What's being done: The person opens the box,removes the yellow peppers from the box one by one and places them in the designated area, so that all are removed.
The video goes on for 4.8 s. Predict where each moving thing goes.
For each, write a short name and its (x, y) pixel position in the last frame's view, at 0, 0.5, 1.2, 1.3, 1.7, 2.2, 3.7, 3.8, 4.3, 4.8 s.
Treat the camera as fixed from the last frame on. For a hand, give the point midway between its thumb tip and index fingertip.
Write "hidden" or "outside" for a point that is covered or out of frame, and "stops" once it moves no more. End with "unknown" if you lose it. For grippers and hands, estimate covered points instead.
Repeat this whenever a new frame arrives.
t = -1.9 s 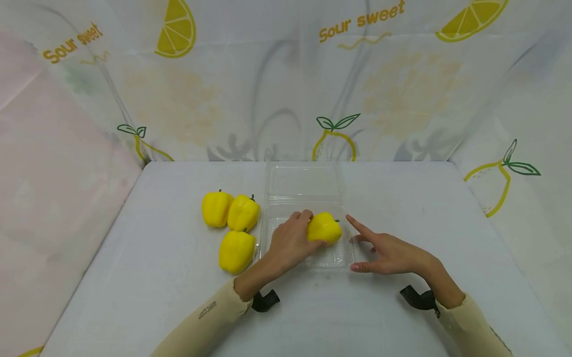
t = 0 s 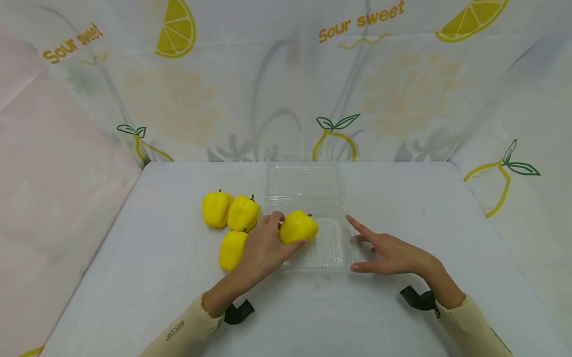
yellow bell pepper: (299, 228) (291, 225) (277, 223) (276, 222) (269, 220) (255, 218) (214, 223) (211, 223) (204, 227) (200, 235)
left hand: (290, 234) (282, 231) (268, 229) (266, 229) (258, 228) (245, 225) (202, 229) (199, 230) (192, 233) (187, 244)

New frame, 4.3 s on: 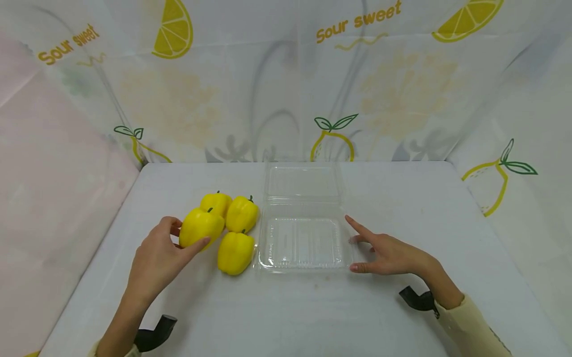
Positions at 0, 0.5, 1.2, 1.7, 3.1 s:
yellow bell pepper: (202, 228) (198, 236) (200, 243) (201, 245) (206, 246)
left hand: (190, 234) (185, 245) (187, 251) (189, 252) (196, 250)

